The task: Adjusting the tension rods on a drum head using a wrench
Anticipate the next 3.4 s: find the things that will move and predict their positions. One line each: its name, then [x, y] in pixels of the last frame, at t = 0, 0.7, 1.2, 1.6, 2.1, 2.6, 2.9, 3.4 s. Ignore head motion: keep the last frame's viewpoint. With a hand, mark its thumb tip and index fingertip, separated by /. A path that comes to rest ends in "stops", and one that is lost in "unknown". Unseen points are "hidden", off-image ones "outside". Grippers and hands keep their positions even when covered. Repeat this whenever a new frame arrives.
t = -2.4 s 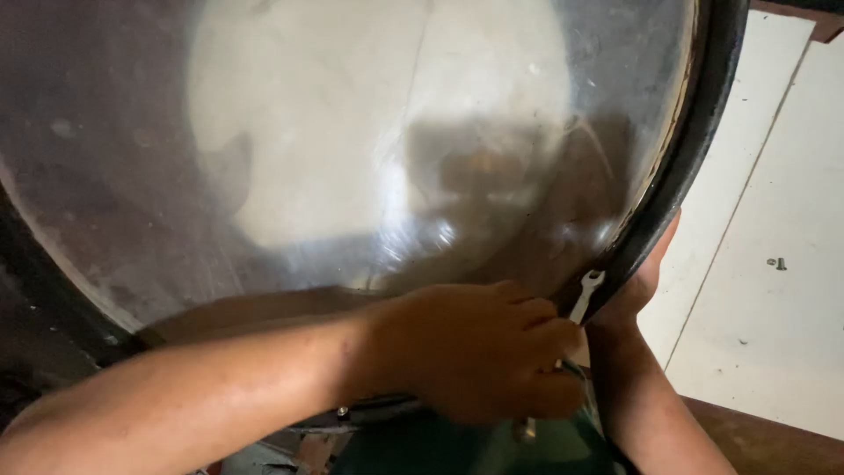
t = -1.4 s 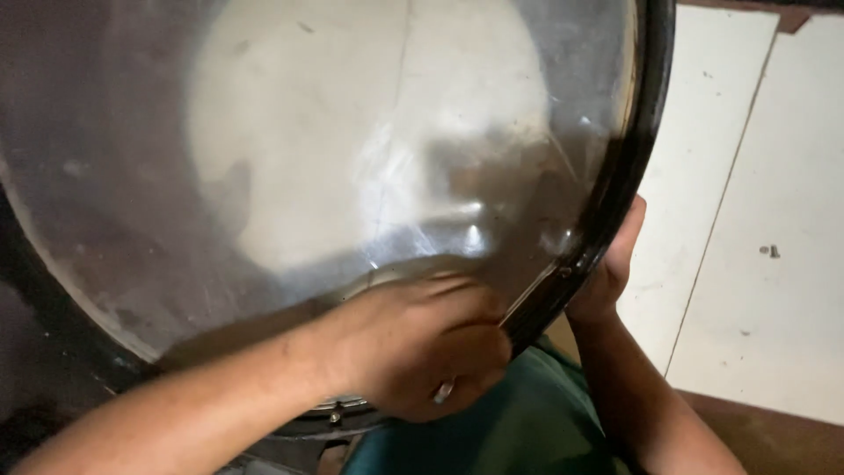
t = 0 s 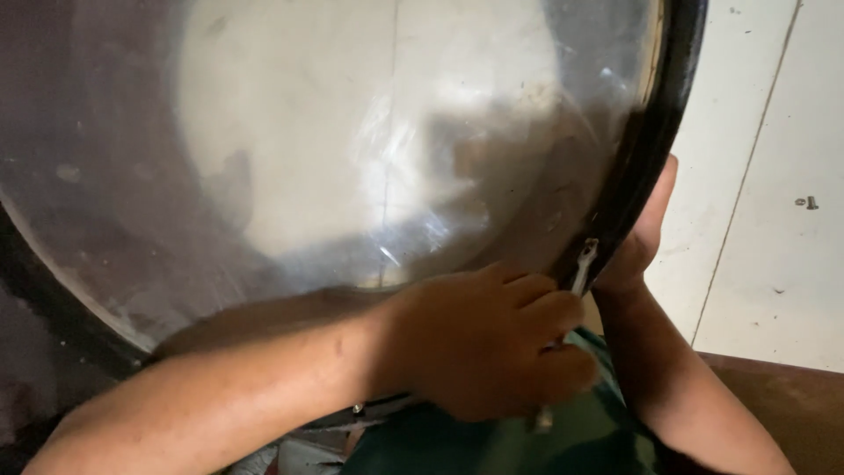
silver combination wrench: [566, 332] [688, 148] [537, 337] [529, 333] [544, 324] [526, 388] [653, 457] [667, 239]
left hand: [567, 369]/[561, 368] [709, 146]/[716, 107] [525, 379]/[502, 357] [521, 373]/[502, 364] [521, 367]/[519, 348] [533, 446]/[499, 438] outside outside
right hand: [623, 195]/[630, 158] [606, 171]/[632, 147] [657, 161]/[640, 171] [632, 187]/[625, 168] [602, 186]/[624, 159] [640, 211]/[655, 180] [657, 377]/[580, 341] [649, 242]/[655, 238]

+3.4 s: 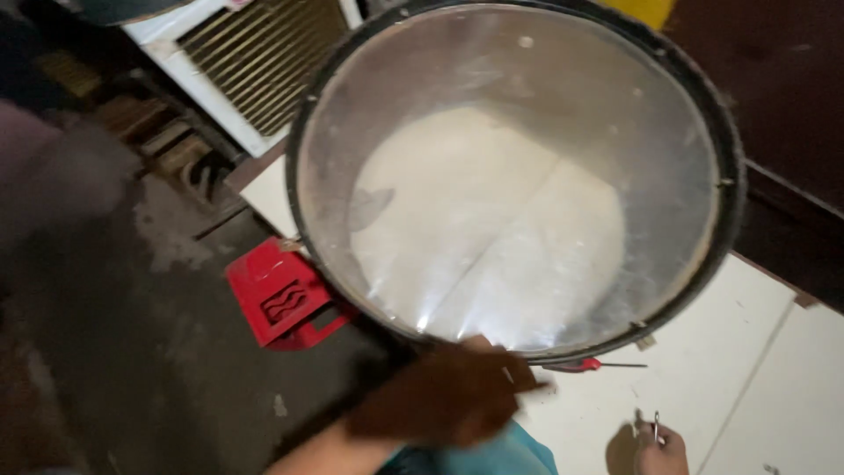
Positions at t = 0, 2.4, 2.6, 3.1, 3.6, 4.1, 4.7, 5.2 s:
silver combination wrench: [657, 430] [627, 357] [604, 393] [579, 376] [597, 356] [612, 339] [558, 356] [523, 339]
left hand: [522, 408]/[540, 393] [444, 349]/[451, 325] [442, 329]/[448, 323] [435, 328]/[440, 330] [436, 330]/[437, 330] [437, 334]/[442, 333] [432, 328]/[439, 327] [434, 332]/[437, 338]
right hand: [643, 422]/[647, 429] [646, 377]/[623, 353] [635, 411]/[611, 377] [590, 373]/[602, 386] unknown

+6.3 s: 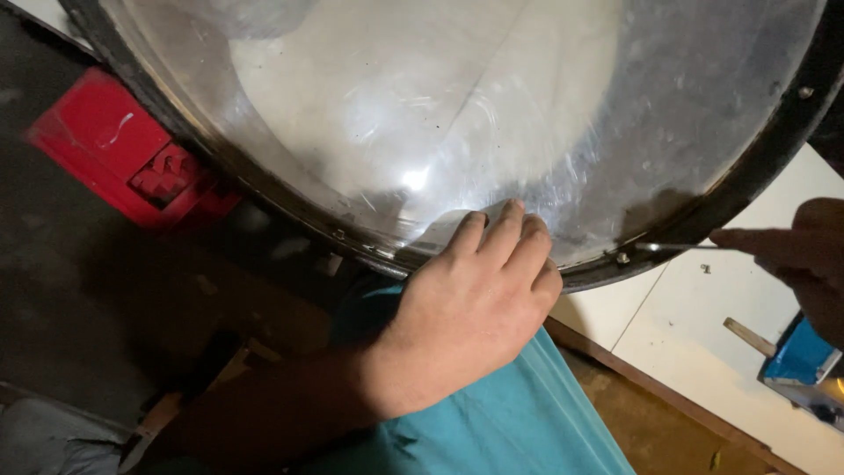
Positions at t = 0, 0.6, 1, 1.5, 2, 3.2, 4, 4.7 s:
silver combination wrench: [705, 247] [651, 251] [632, 263] [670, 251] [720, 237] hidden [664, 249] [713, 223]
left hand: [539, 275]/[531, 272] [575, 291]/[590, 284] [589, 290]/[601, 274] [583, 287]/[598, 299] [598, 288]/[602, 257] [601, 288]/[584, 278] [605, 289]/[613, 276] [600, 289]/[592, 268]
right hand: [763, 250]/[717, 226] [722, 258]/[662, 271] [675, 261]/[715, 283] [708, 246]/[662, 246] [752, 242]/[707, 225] [618, 279]/[630, 272] [701, 248]/[675, 253] [740, 232]/[687, 223]

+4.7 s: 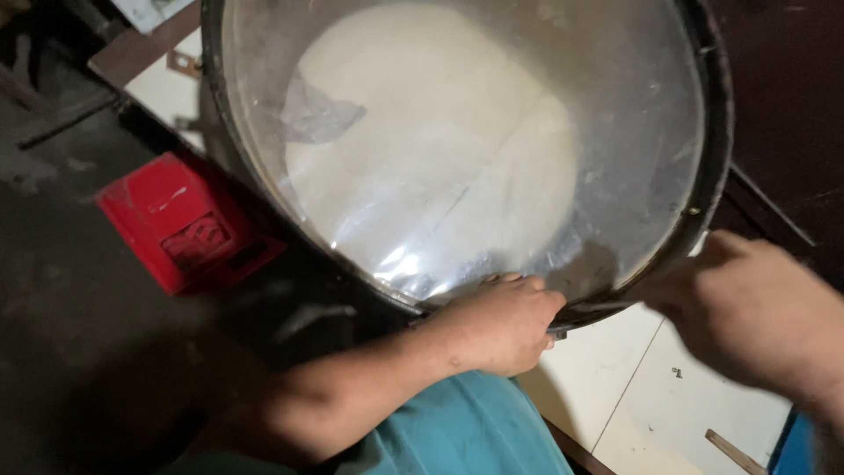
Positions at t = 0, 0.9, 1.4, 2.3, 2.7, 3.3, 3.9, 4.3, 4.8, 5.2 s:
silver combination wrench: [633, 294] [611, 311] [621, 301] [652, 254] [652, 250] [624, 310] [611, 309] [604, 309] [607, 308] [593, 303]
left hand: [550, 340]/[546, 326] [549, 339]/[573, 326] [553, 339]/[553, 326] [556, 335]/[556, 287] [558, 337]/[555, 289] [550, 331]/[578, 276] [556, 334]/[532, 319] [553, 330]/[562, 335] [554, 329]/[541, 324] [555, 329]/[550, 314]
right hand: [652, 301]/[616, 294] [625, 312]/[604, 314] [639, 303]/[619, 296] [645, 297]/[636, 264] [642, 303]/[635, 261] [666, 339]/[627, 304] [581, 315]/[573, 322] [621, 318]/[612, 322] [634, 316]/[610, 303] [661, 317]/[643, 330]

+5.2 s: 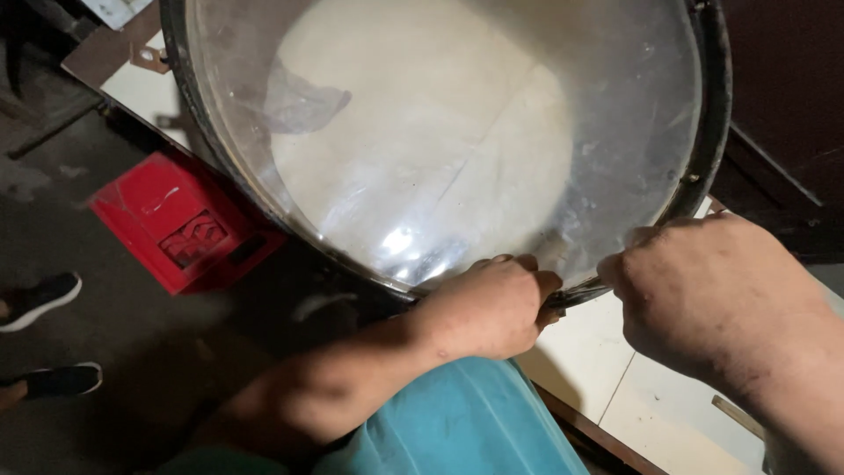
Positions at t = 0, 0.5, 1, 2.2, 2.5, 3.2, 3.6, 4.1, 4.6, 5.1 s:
silver combination wrench: [593, 285] [578, 290] [604, 282] [575, 282] [566, 282] [573, 301] [614, 280] [564, 303] [542, 307] [614, 259]
left hand: [555, 313]/[550, 298] [549, 316]/[557, 303] [555, 314]/[558, 303] [554, 303]/[539, 296] [587, 308]/[582, 313] [609, 313]/[572, 308] [616, 295]/[589, 292] [611, 304]/[565, 307] [581, 305]/[558, 301] [629, 286]/[573, 291]
right hand: [664, 295]/[646, 309] [622, 284]/[610, 294] [618, 294]/[604, 282] [605, 326]/[598, 322] [748, 298]/[745, 275] [699, 268]/[694, 238] [695, 244]/[670, 223] [671, 256]/[662, 224] [666, 257]/[655, 227] [658, 256]/[651, 228]

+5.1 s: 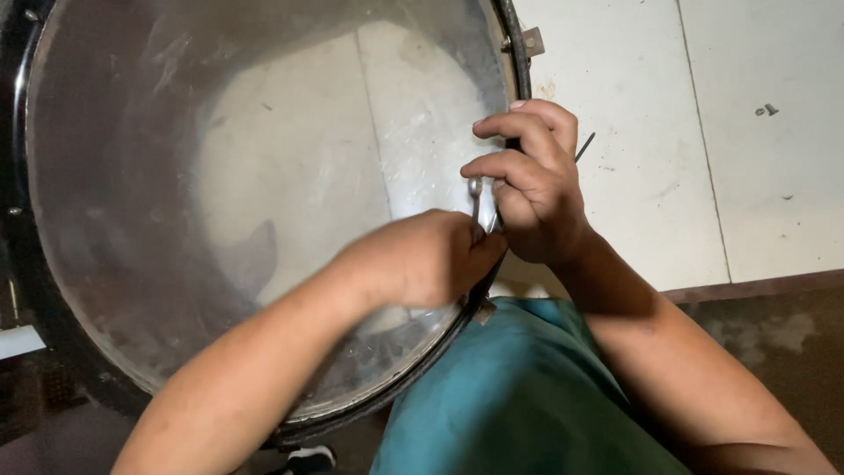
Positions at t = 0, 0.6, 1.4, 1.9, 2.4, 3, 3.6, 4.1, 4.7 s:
silver combination wrench: [476, 222] [407, 380] [457, 208] [400, 344] [444, 280] [223, 350] outside [378, 438] [293, 402]
left hand: [508, 239]/[469, 282] [460, 340]/[426, 344] [484, 251]/[496, 260] [451, 331]/[433, 328] [478, 311]/[469, 292] [287, 390]/[326, 362] [357, 436]/[364, 426] [318, 468]/outside [296, 446]/[274, 446]
right hand: [511, 181]/[469, 173] [507, 181]/[469, 176] [496, 175]/[471, 176] [507, 176]/[469, 179] [500, 175]/[467, 172] [487, 200]/[472, 168] outside outside/[369, 439] [313, 398]/[296, 392]

